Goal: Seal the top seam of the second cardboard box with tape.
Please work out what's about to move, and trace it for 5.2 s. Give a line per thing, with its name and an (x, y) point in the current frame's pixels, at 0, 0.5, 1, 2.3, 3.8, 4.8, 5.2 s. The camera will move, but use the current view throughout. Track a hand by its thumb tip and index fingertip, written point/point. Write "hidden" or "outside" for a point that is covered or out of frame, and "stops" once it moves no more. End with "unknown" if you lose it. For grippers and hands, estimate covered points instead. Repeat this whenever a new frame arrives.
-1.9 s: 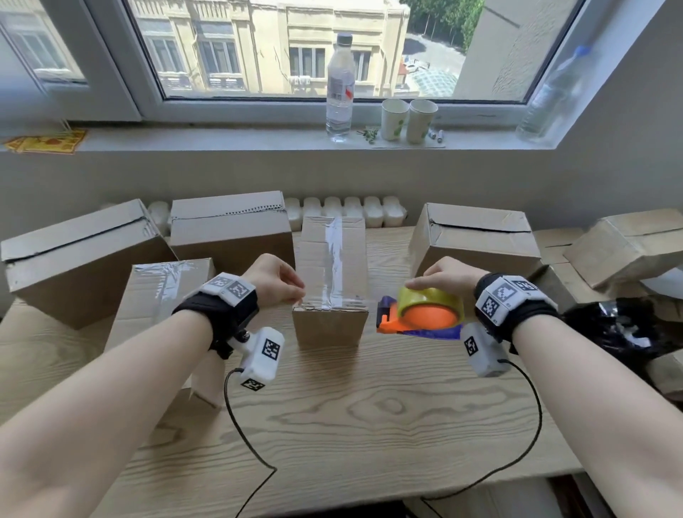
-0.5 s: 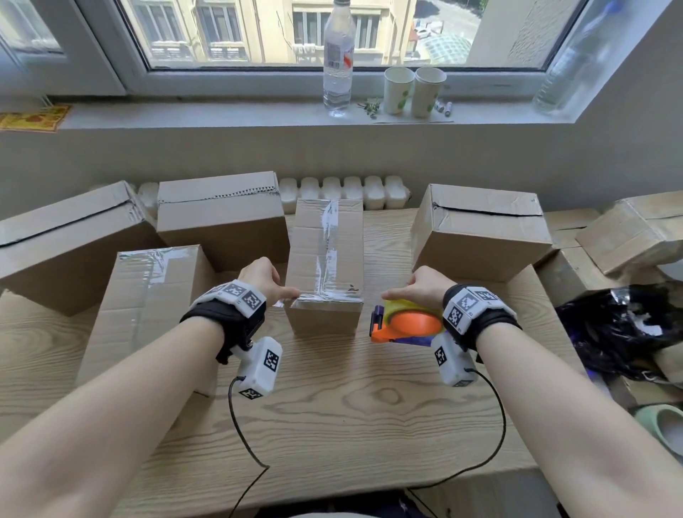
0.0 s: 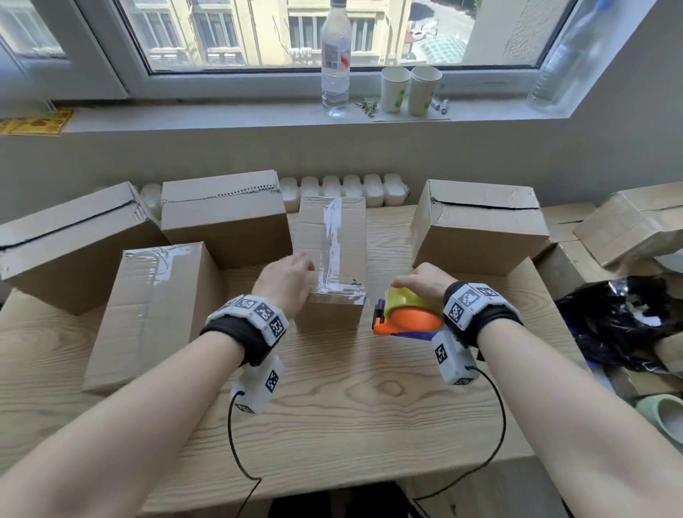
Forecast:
orange and blue tape dispenser: (408, 315) (439, 309) (484, 320) (480, 310) (447, 298) (406, 322) (388, 331)
left hand: (311, 282)/(312, 265) (361, 319)/(366, 282) (359, 326)/(366, 285) (363, 326)/(369, 281) (361, 326)/(370, 278) (320, 315)/(316, 276) (306, 312)/(298, 275)
right hand: (389, 282)/(406, 294) (400, 283)/(406, 287) (432, 290)/(459, 302) (447, 282)/(458, 293) (437, 268)/(439, 281) (390, 334)/(406, 334) (382, 359)/(388, 357)

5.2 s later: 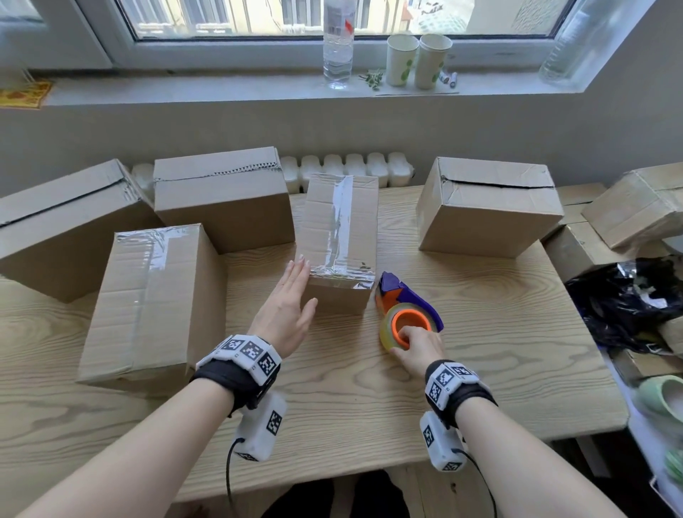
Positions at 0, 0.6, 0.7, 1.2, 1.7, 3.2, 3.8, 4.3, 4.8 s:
left hand: (314, 297)/(305, 258) (306, 301)/(296, 264) (303, 299)/(296, 264) (310, 277)/(307, 274) (309, 275)/(312, 274) (296, 275)/(315, 269) (281, 294)/(301, 290) (350, 296)/(295, 242) (334, 306)/(291, 241)
right hand: (391, 344)/(397, 342) (378, 332)/(374, 276) (377, 330)/(375, 279) (365, 284)/(367, 278) (342, 284)/(333, 266) (373, 289)/(364, 276) (332, 283)/(331, 251) (334, 270)/(325, 246) (362, 234)/(351, 215)

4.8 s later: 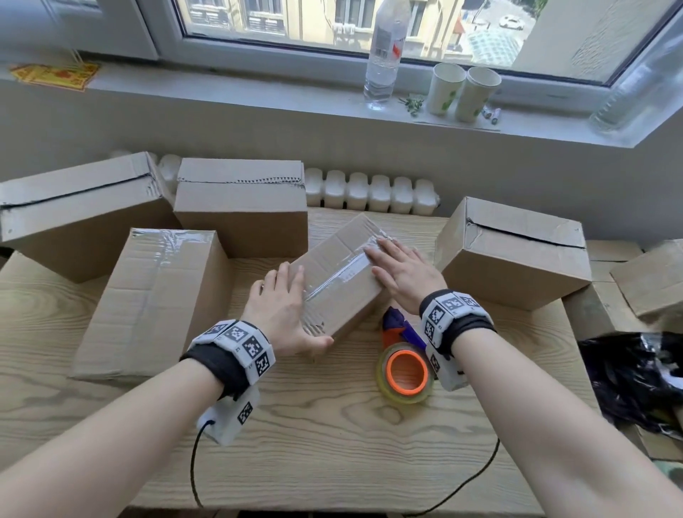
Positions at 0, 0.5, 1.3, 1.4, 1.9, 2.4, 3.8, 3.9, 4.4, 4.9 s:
small taped cardboard box: (339, 278) (354, 281) (389, 264) (385, 257) (368, 246) (360, 260) (351, 271) stops
orange and blue tape dispenser: (403, 361) (403, 361) (403, 361) (403, 361) (403, 361) (403, 361) (421, 288) (416, 285) (409, 276) (405, 273)
left hand: (333, 340)/(301, 264) (329, 320)/(344, 275) (397, 319)/(405, 279) (401, 318)/(405, 276) (379, 315)/(376, 273) (324, 301)/(354, 281) (370, 250)/(399, 241) (369, 252)/(387, 247) (358, 261)/(368, 256) (349, 257)/(372, 254)
right hand: (374, 267)/(367, 245) (402, 288)/(401, 263) (448, 313)/(437, 279) (428, 305)/(426, 273) (399, 296)/(424, 262) (398, 322)/(411, 317) (432, 296)/(432, 294) (424, 294)/(428, 294) (410, 273)/(419, 274) (410, 268)/(421, 271)

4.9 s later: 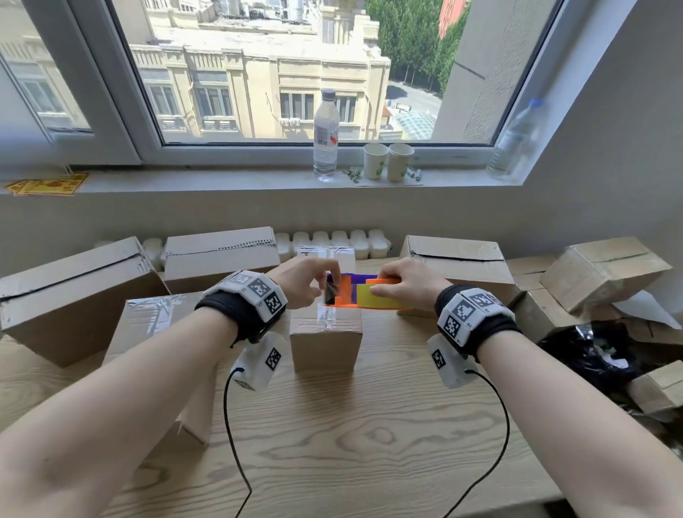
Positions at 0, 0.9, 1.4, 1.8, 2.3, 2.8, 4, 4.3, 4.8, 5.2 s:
small taped cardboard box: (326, 314) (326, 314) (326, 314) (326, 314) (326, 314) (326, 314) (329, 302) (329, 300) stops
orange and blue tape dispenser: (365, 292) (400, 303) (419, 314) (413, 327) (421, 341) (413, 346) (410, 347) (415, 346) (425, 348) (442, 354)
left hand: (320, 288)/(337, 282) (311, 296)/(311, 284) (299, 310)/(299, 305) (295, 324)/(297, 322) (288, 320)/(285, 325) (287, 326)/(284, 331) (341, 331)/(345, 314) (368, 353)/(367, 318) (356, 350)/(365, 319) (352, 352)/(366, 322)
right hand: (368, 287)/(378, 290) (382, 282)/(403, 290) (399, 280)/(422, 293) (388, 299)/(419, 303) (390, 315)/(422, 318) (384, 325)/(414, 327) (399, 318)/(416, 330) (410, 316)/(418, 327) (411, 322)/(431, 337) (433, 323)/(450, 337)

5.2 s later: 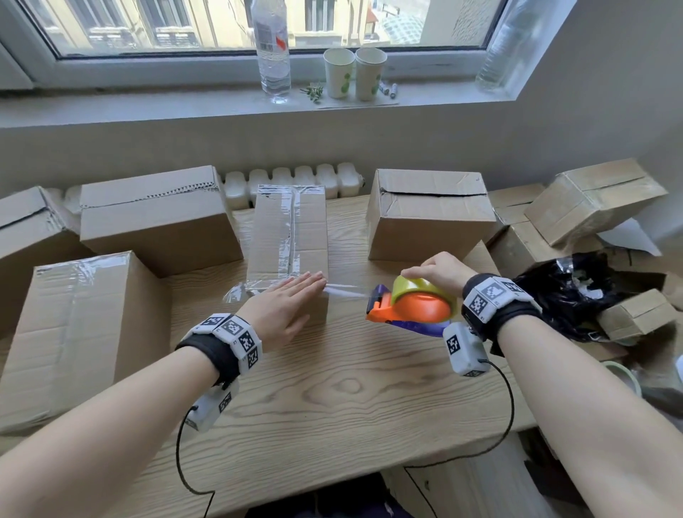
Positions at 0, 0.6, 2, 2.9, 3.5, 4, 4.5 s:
orange and blue tape dispenser: (412, 303) (411, 303) (384, 283) (369, 301) (358, 333) (329, 340) (329, 340)
left hand: (308, 312)/(325, 276) (322, 309)/(332, 271) (321, 310)/(333, 266) (300, 311)/(302, 267) (256, 321)/(256, 279) (263, 318)/(247, 276) (244, 294)/(250, 280)
right hand: (401, 273)/(419, 288) (399, 266)/(434, 275) (386, 258)/(409, 268) (370, 303)/(382, 310) (349, 355)/(357, 351) (325, 316)/(331, 273) (340, 287)/(336, 274)

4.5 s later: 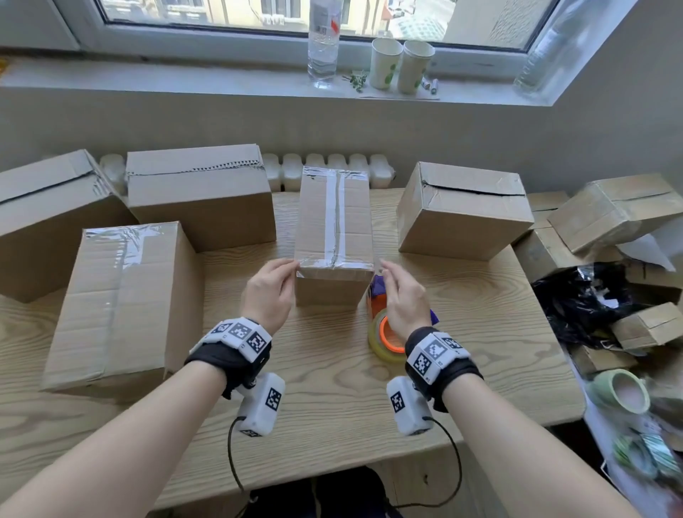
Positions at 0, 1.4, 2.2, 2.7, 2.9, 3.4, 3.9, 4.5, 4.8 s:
small taped cardboard box: (334, 235) (335, 231) (332, 230) (330, 229) (315, 239) (322, 237) (300, 248) (292, 243) (284, 247)
left hand: (292, 272)/(297, 259) (309, 262)/(320, 250) (307, 267)/(308, 270) (305, 265)/(309, 268) (272, 265)/(277, 264) (317, 295)/(295, 234) (243, 274)/(271, 223) (342, 260)/(348, 218) (417, 238)/(417, 199)
right hand: (386, 273)/(381, 260) (376, 256)/(361, 242) (327, 276)/(325, 241) (332, 244)/(326, 227) (360, 263)/(331, 232) (334, 275)/(331, 231) (342, 266)/(355, 218) (389, 270)/(408, 225) (455, 237)/(470, 204)

